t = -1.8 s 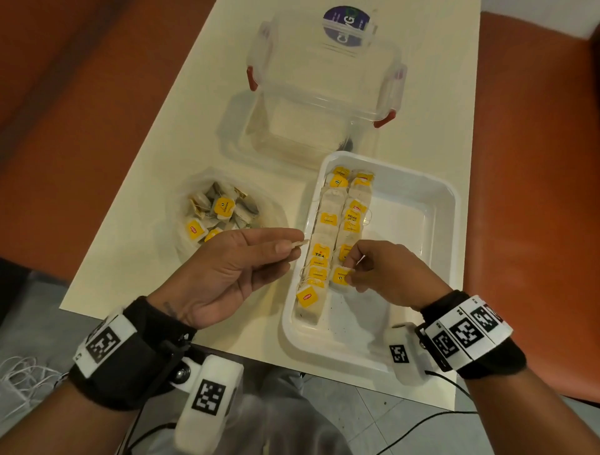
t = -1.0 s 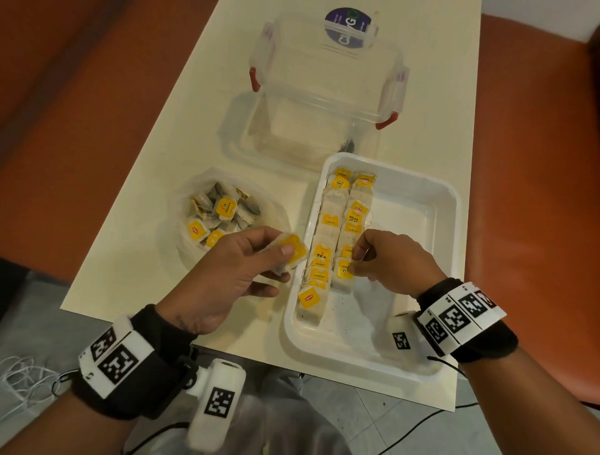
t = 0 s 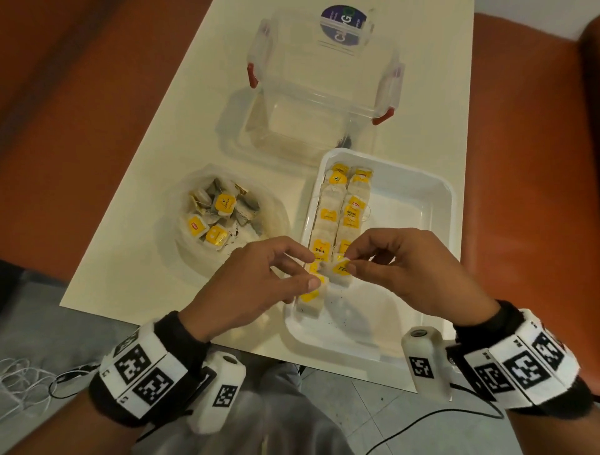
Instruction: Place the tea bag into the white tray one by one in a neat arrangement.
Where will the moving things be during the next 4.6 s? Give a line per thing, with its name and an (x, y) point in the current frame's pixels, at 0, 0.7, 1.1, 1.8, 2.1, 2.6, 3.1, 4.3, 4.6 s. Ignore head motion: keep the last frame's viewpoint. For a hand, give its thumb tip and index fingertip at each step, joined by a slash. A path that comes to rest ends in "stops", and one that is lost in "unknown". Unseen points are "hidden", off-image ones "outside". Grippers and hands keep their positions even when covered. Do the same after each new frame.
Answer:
tea bag with yellow tag: (341, 269) (338, 286) stops
tea bag: hidden hidden hidden hidden hidden hidden hidden (261, 195) (348, 223)
tea bag with yellow tag: hidden hidden hidden hidden hidden (214, 193) (224, 204) (216, 218) (234, 224)
left hand: (322, 281)/(318, 259) (285, 258)/(283, 255) (239, 234)/(243, 228) (243, 217)/(239, 186) (233, 204)/(232, 193) (218, 202)/(224, 181) (218, 201)/(221, 185) (234, 180)/(225, 186) (256, 195)/(273, 186)
right hand: (347, 265)/(346, 262) (349, 272)/(347, 271) (347, 264)/(345, 263) (264, 230)/(274, 226) (279, 229)/(291, 224) (276, 228)/(286, 222) (273, 220)/(278, 208) (286, 200)/(281, 193) (374, 218)/(369, 219)

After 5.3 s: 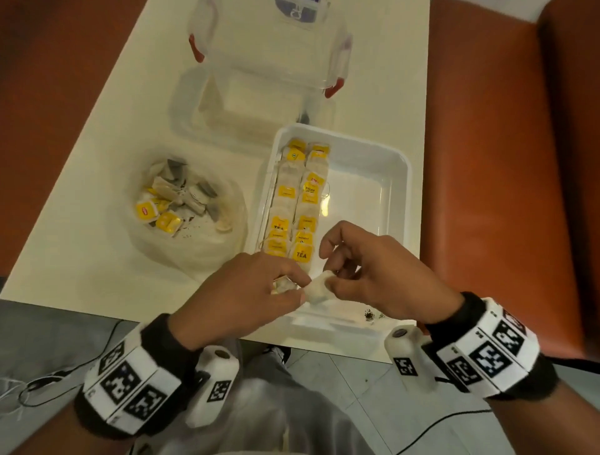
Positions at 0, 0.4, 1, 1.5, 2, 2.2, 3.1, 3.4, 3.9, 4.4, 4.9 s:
tea bag: (318, 288) (291, 271) (294, 271) (296, 277) (296, 277) (296, 277) (296, 277) (296, 277) (296, 277) (296, 277) hidden
tea bag with yellow tag: hidden hidden hidden (240, 260) (292, 246) (309, 230) (307, 241) (312, 246) (301, 257) (294, 301) (294, 278)
tea bag with yellow tag: (282, 284) (215, 272) (202, 273) (216, 265) (245, 241) (227, 251) (261, 231) (255, 252) (263, 259) (217, 259) (214, 261)
left hand: (311, 291)/(314, 286) (252, 273)/(256, 264) (238, 270)/(246, 252) (259, 267)/(250, 246) (291, 251)/(289, 219) (272, 237)/(284, 207) (304, 234)/(303, 232) (291, 229)/(290, 226) (302, 241)/(299, 222) (262, 250)/(260, 235) (251, 237)/(250, 234)
right hand: (325, 284)/(323, 258) (306, 277)/(293, 266) (300, 259)/(295, 247) (291, 248)/(297, 240) (298, 243)/(294, 237) (326, 228)/(311, 220) (302, 245)/(304, 236) (321, 234)/(320, 231) (307, 240)/(307, 240) (293, 296)/(293, 291) (301, 268)/(300, 267)

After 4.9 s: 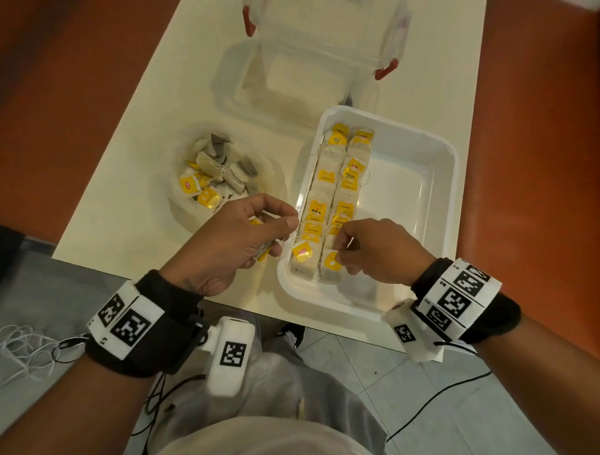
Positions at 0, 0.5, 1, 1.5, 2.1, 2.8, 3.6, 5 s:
tea bag with yellow tag: hidden (273, 235) (295, 225) (328, 207) (348, 206) (378, 194) (380, 168) (384, 148)
tea bag with yellow tag: (260, 239) (256, 250) (273, 246) (295, 228) (310, 238) (325, 216) (336, 188) (265, 239)
left hand: (297, 218)/(296, 216) (292, 203)/(297, 205) (294, 204)/(313, 198) (309, 185)/(336, 175) (349, 193)/(360, 176) (372, 203)/(375, 184) (385, 174)/(374, 176) (296, 215)/(303, 201)
right hand: (337, 254)/(337, 253) (336, 258)/(338, 255) (331, 238)/(345, 234) (341, 209)/(338, 212) (364, 204)/(365, 208) (383, 191)/(387, 187) (393, 167)/(391, 161) (396, 133)/(393, 149)

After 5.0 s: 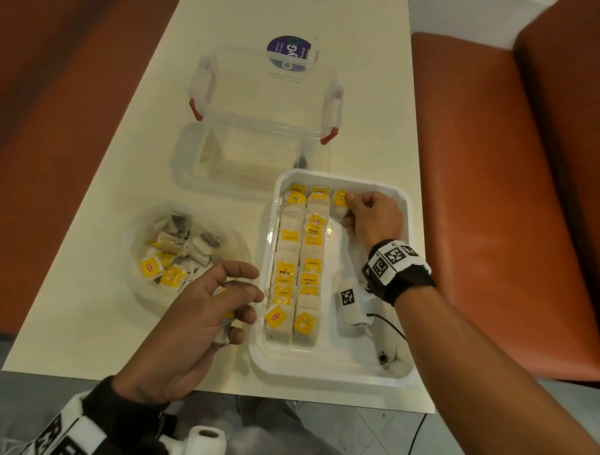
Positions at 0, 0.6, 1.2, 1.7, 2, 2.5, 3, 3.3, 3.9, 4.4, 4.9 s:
tea bag with yellow tag: (225, 324) (229, 321) (236, 301) (270, 256) (296, 223) (317, 235) (340, 219) (339, 213) stops
left hand: (255, 292)/(261, 276) (259, 292)/(264, 274) (253, 265)/(266, 245) (271, 220)/(285, 190) (289, 235)/(286, 234) (328, 254)/(329, 237) (284, 263)/(279, 251) (269, 266)/(271, 253) (231, 268)/(235, 259) (170, 234)/(178, 226) (225, 261)/(219, 221)
right hand: (348, 188)/(349, 202) (343, 198)/(344, 204) (343, 196)/(351, 200) (270, 263)/(268, 262) (301, 239)/(305, 224) (326, 230)/(323, 226) (338, 212)/(342, 212) (341, 205)/(346, 206) (341, 202)/(348, 207) (339, 197)/(348, 203) (211, 271)/(218, 256)

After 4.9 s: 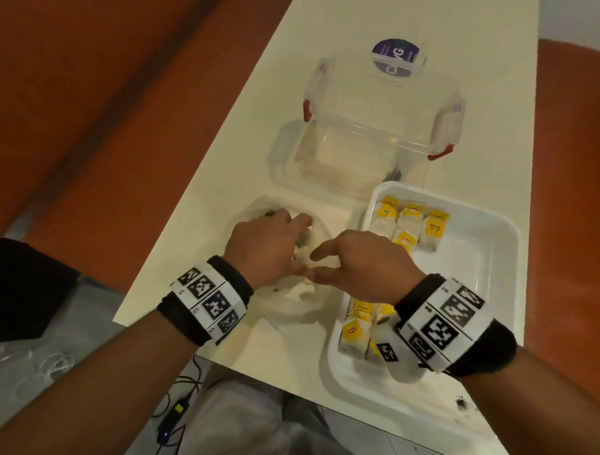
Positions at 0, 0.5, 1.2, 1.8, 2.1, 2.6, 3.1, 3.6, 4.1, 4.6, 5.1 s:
tea bag with yellow tag: hidden hidden (304, 241) (351, 223) (372, 220) (421, 232) (450, 259) (437, 248) (434, 243) (433, 244) hidden
tea bag with yellow tag: hidden hidden (286, 263) (292, 258) (311, 239) (377, 239) (381, 270) (364, 287) (349, 282) (348, 269) (360, 265)
left hand: (311, 264)/(310, 224) (302, 258)/(294, 241) (305, 239)/(312, 250) (316, 210)/(316, 244) (344, 231)/(357, 215) (414, 242)/(404, 246) (419, 278)/(411, 272) (392, 301)/(367, 287) (369, 293)/(353, 283) (385, 273)/(362, 276) (372, 240)/(384, 230)
right hand: (304, 274)/(307, 259) (318, 272)/(328, 250) (328, 252)/(320, 215) (363, 222)/(363, 223) (387, 216)/(386, 218) (428, 236)/(426, 237) (454, 258)/(456, 263) (440, 245)/(442, 250) (436, 239)/(440, 242) (442, 241)/(449, 242) (423, 252)/(427, 258)

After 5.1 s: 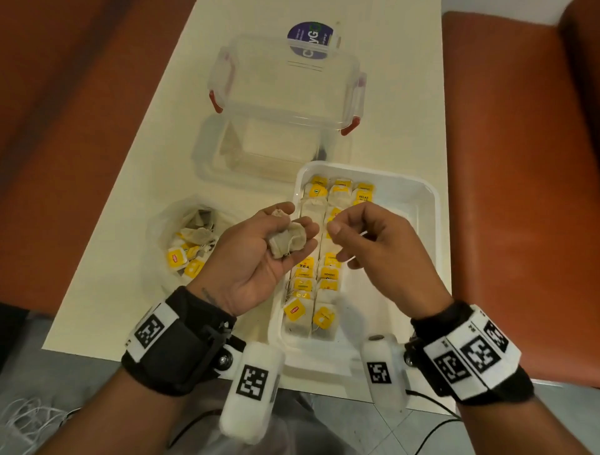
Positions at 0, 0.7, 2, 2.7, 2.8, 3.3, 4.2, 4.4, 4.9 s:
tea bag with yellow tag: (292, 235) (314, 231) (375, 217) (359, 225) (357, 225) (357, 226) hidden hidden hidden
tea bag with yellow tag: (279, 245) (286, 242) hidden hidden hidden (285, 259) (311, 240) (332, 253) (338, 237)
left hand: (288, 219)/(296, 207) (307, 214)/(312, 214) (324, 231)/(327, 232) (309, 252)/(309, 255) (309, 253)/(309, 254) (297, 228)/(312, 233) (297, 215)/(306, 213) (322, 218)/(334, 224) (347, 251)/(343, 232)
right hand: (332, 222)/(337, 227) (334, 227)/(333, 222) (376, 218)/(379, 215) (362, 226)/(367, 223) (359, 225)/(369, 219) (360, 223)/(372, 222) (331, 234)/(328, 230) (350, 239)/(343, 232) (354, 234)/(350, 231)

